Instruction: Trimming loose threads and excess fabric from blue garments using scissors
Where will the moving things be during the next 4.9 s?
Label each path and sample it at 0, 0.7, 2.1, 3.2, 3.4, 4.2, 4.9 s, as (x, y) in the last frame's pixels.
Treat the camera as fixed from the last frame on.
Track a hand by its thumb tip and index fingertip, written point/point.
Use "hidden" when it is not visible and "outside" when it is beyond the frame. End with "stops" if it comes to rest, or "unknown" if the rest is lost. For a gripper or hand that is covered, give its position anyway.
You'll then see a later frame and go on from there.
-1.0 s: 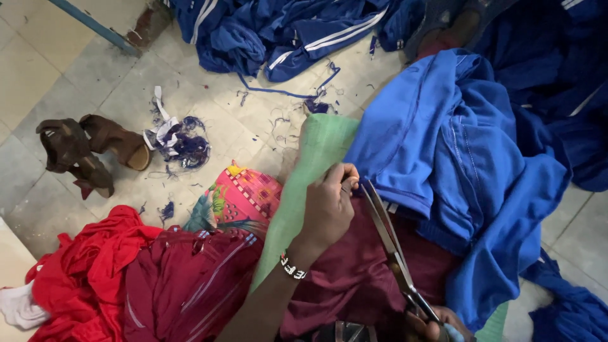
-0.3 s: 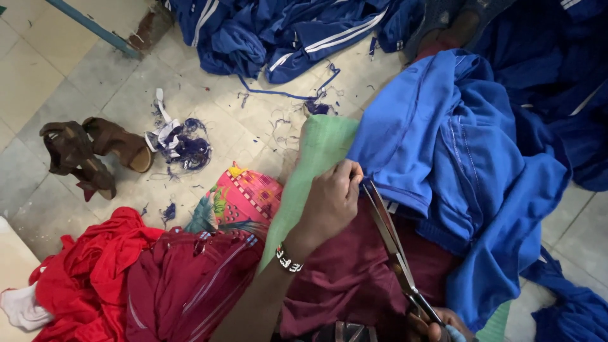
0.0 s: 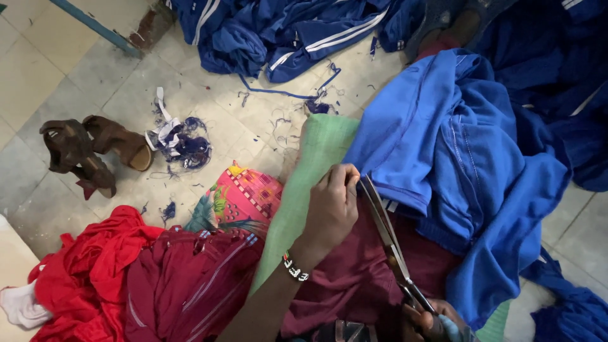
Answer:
large metal scissors: (394, 258) (386, 248) (470, 93) (460, 144) (468, 136) (432, 139) (439, 141)
blue garment with white stripes: (461, 166) (458, 169) (467, 158) (479, 140) (475, 141) (472, 150) (461, 152)
left hand: (355, 180)/(357, 175) (359, 184)/(357, 179) (376, 180)/(381, 171) (377, 137)/(376, 138) (388, 170)/(380, 139) (395, 142)/(397, 149) (152, 124)/(150, 121)
right hand: (454, 330)/(422, 310) (405, 306)/(403, 309) (415, 168)/(443, 135) (426, 200)/(437, 196) (428, 193)/(440, 185) (394, 192)/(416, 192) (403, 194)/(418, 189)

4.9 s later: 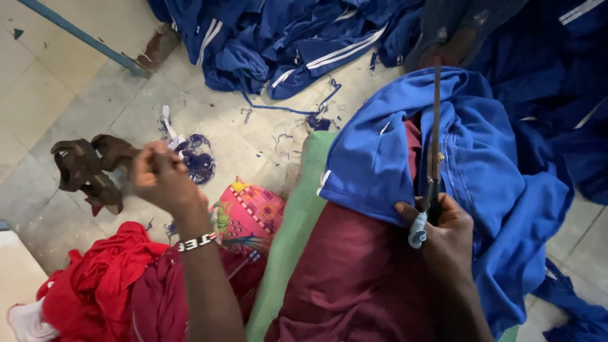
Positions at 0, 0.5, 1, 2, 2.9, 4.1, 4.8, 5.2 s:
large metal scissors: (434, 160) (436, 161) (443, 162) (438, 166) (468, 175) (451, 186) (423, 212) (417, 240)
left hand: (160, 143)/(158, 140) (216, 163)/(173, 126) (362, 111)/(356, 96) (260, 181)/(262, 181) (358, 159)/(356, 156) (339, 172)/(336, 171) (347, 172)/(345, 130) (360, 186)/(344, 125)
right hand: (401, 211)/(415, 206) (404, 211)/(418, 208) (412, 209)/(424, 210) (407, 213)/(420, 216) (421, 218)/(430, 216) (410, 227)/(412, 225) (402, 265)/(411, 261) (405, 302)/(434, 294)

